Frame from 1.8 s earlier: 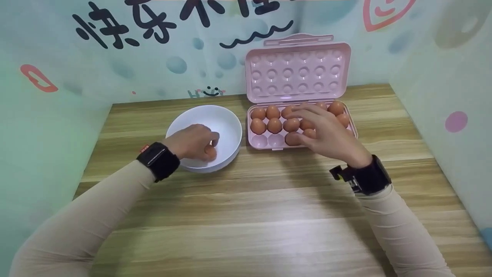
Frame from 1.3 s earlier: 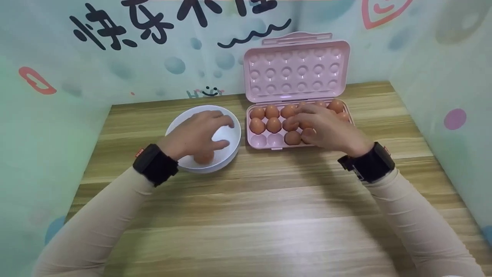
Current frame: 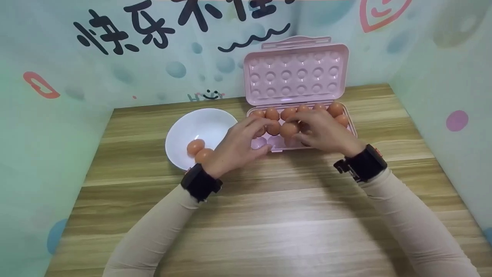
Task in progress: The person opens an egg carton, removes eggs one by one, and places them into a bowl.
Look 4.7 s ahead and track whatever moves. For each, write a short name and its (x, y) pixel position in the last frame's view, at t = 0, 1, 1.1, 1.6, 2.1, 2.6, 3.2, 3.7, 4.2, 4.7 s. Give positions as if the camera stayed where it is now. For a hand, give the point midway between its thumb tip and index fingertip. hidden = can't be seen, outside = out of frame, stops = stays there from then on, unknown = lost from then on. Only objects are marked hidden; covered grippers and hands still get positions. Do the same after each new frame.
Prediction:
brown egg: (289, 130) (273, 121) (267, 120) (235, 120) (216, 128) (213, 140) (215, 146) (216, 149) (216, 151) (218, 152)
left hand: (271, 129) (275, 115) (270, 114) (237, 115) (217, 125) (213, 133) (214, 139) (215, 142) stops
right hand: (286, 125) (284, 111) (287, 109) (296, 112) (298, 116) stops

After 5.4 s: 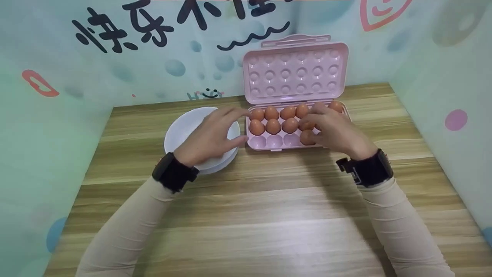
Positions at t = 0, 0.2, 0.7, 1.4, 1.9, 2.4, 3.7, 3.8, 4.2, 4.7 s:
brown egg: (307, 138) (307, 138) (307, 137) (308, 137) (294, 114) (287, 114) (226, 117) (222, 120) (214, 130) (209, 133)
left hand: (249, 121) (259, 125) (275, 138) (277, 136) (279, 116) (287, 109) (227, 112) (223, 116) (216, 126) (210, 128)
right hand: (302, 126) (300, 128) (303, 132) (303, 132) (297, 109) (290, 106) (297, 107) (297, 109) (295, 112) (293, 115)

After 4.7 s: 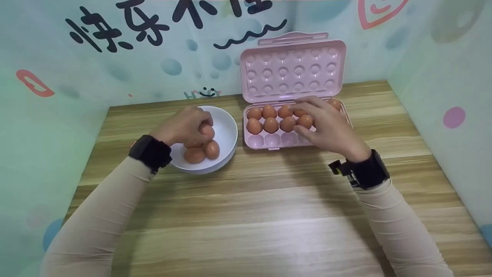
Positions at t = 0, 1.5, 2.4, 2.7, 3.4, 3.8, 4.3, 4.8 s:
brown egg: hidden hidden (324, 136) (323, 136) (322, 137) (323, 136) (322, 133) (304, 118)
left hand: (208, 127) (206, 134) (252, 133) (268, 137) (275, 139) (275, 138) (273, 135) (277, 122)
right hand: (291, 114) (299, 118) (320, 127) (322, 127) (324, 126) (322, 126) (322, 123) (303, 111)

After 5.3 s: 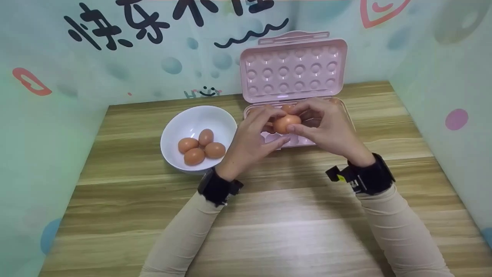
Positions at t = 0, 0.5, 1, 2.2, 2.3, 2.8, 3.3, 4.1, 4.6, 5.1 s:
brown egg: (287, 124) (268, 123) (230, 114) (214, 132) (214, 134) (218, 138) stops
left hand: (285, 120) (269, 117) (232, 109) (215, 128) (215, 129) (218, 134) (220, 135) (230, 128) (262, 127) (279, 140)
right hand: (287, 115) (285, 116) (306, 112) (317, 114) (317, 114) (317, 114) (316, 114) (328, 114) (336, 122) (337, 125)

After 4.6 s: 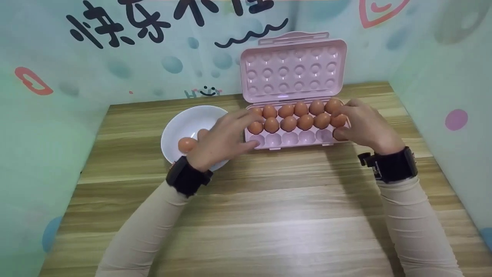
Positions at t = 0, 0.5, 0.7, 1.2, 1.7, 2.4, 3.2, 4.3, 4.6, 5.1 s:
brown egg: (341, 134) (340, 134) (340, 134) (339, 133) (339, 131) (302, 126) (283, 135) (208, 116) (208, 120) (212, 122)
left hand: (261, 126) (278, 139) (282, 140) (279, 138) (276, 133) (281, 127) (282, 128) (210, 111) (210, 114) (214, 117)
right hand: (335, 121) (337, 125) (338, 125) (342, 127) (337, 123) (299, 118) (283, 124) (290, 120) stops

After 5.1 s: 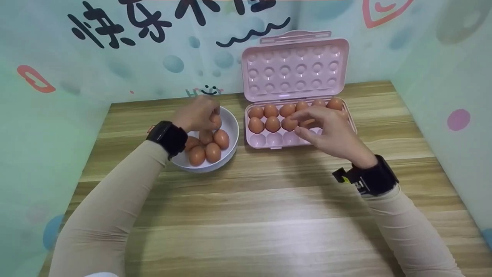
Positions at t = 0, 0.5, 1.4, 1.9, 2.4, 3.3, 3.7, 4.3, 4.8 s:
left hand: (215, 116) (215, 118) (217, 122) (220, 122) (228, 116) (240, 132) (241, 133) (239, 130) (244, 120)
right hand: (292, 120) (292, 121) (291, 122) (290, 123) (278, 115) (253, 121) (253, 121) (251, 120) (262, 112)

